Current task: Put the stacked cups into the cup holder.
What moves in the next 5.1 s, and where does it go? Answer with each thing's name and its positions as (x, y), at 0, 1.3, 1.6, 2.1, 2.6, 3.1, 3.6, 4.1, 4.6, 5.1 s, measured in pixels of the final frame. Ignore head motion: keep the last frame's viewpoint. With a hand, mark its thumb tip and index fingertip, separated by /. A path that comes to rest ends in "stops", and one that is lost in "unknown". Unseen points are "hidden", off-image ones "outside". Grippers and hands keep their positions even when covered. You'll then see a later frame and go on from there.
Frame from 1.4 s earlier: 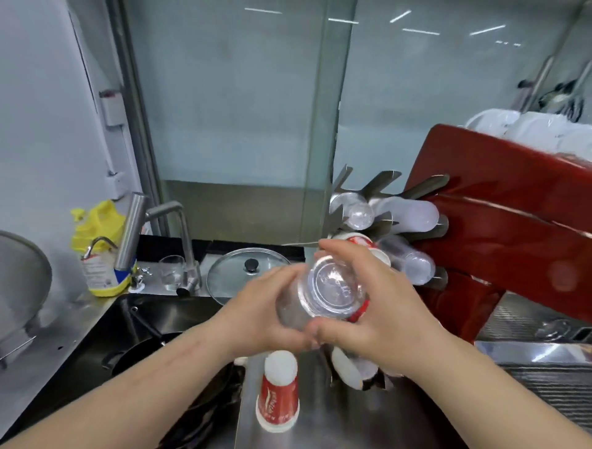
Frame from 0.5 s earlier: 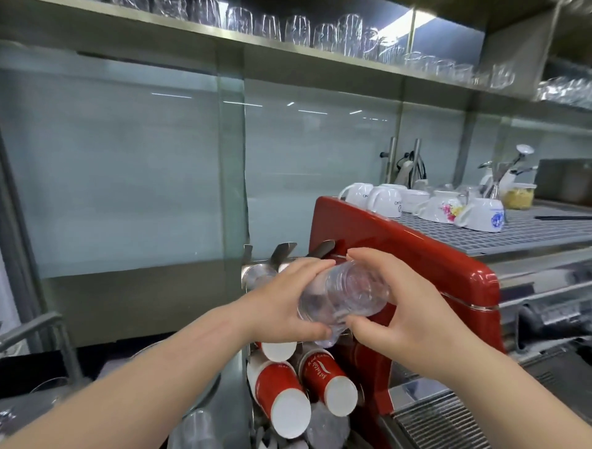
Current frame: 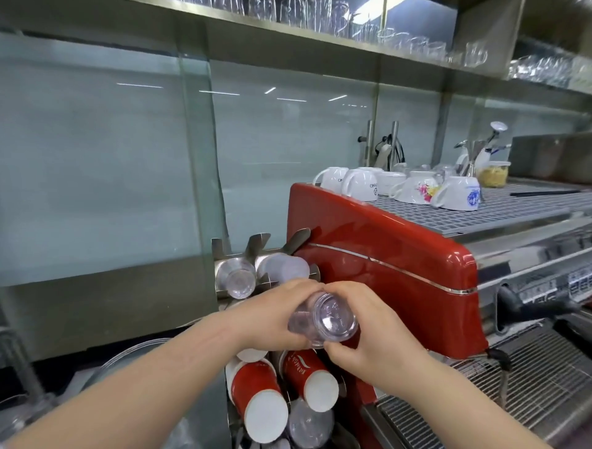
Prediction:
wide clear plastic cup stack: (324, 318) (306, 315) (302, 311) (300, 312) stops
left hand: (314, 339)/(330, 288) (303, 329)/(315, 289) (299, 326)/(309, 297) (295, 327)/(291, 311) (287, 320)/(283, 313) (203, 347)/(216, 323) outside outside outside outside
right hand: (325, 342)/(317, 290) (307, 333)/(305, 289) (303, 326)/(305, 285) (303, 330)/(305, 287) (298, 321)/(304, 299) (242, 332)/(241, 309) outside outside outside outside

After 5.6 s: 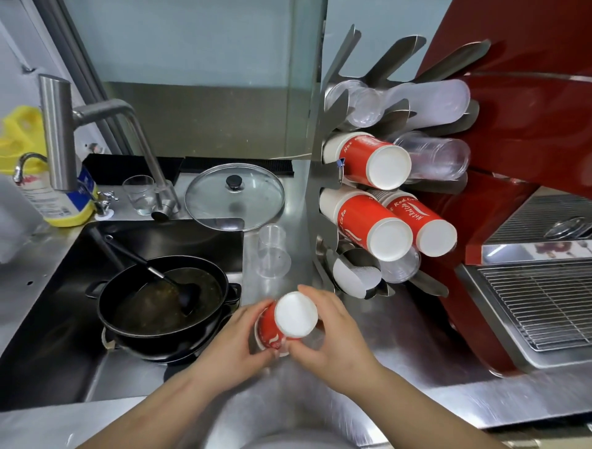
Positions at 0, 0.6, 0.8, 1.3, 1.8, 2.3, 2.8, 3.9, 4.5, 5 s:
red paper cup stack: (286, 321) (332, 275) (373, 251) (429, 249) (393, 245) (384, 233) (378, 229) (373, 219) stops
left hand: (280, 353)/(274, 299) (309, 317)/(300, 248) (341, 295)/(335, 222) (390, 278)/(394, 203) (378, 267)/(384, 204) (375, 254)/(381, 198) (366, 250)/(375, 197) (289, 236)/(304, 213) (249, 258)/(255, 231) (274, 266)/(264, 233)
right hand: (287, 342)/(294, 288) (341, 310)/(364, 225) (385, 292)/(417, 195) (448, 283)/(492, 207) (396, 270)/(420, 224) (387, 260)/(404, 211) (384, 254)/(389, 207) (343, 216)/(356, 204) (261, 244)/(266, 220) (265, 246)/(274, 213)

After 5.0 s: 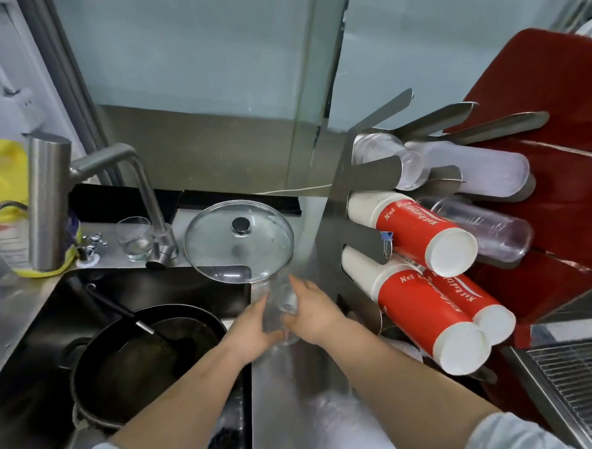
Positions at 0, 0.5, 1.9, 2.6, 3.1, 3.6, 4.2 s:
narrow clear plastic cup stack: (281, 308) (282, 308) (523, 84) (456, 133) (433, 155) (412, 163) (402, 165)
left hand: (292, 335)/(278, 291) (284, 332)/(279, 301) (480, 137)/(533, 35) (435, 156)/(458, 103) (426, 171)/(445, 114) (416, 178)/(413, 130) (404, 185)/(402, 146)
right hand: (284, 314)/(292, 271) (279, 311)/(284, 277) (564, 115)/outside (474, 152)/(483, 84) (442, 173)/(445, 118) (430, 181)/(421, 143) (421, 178)/(414, 145)

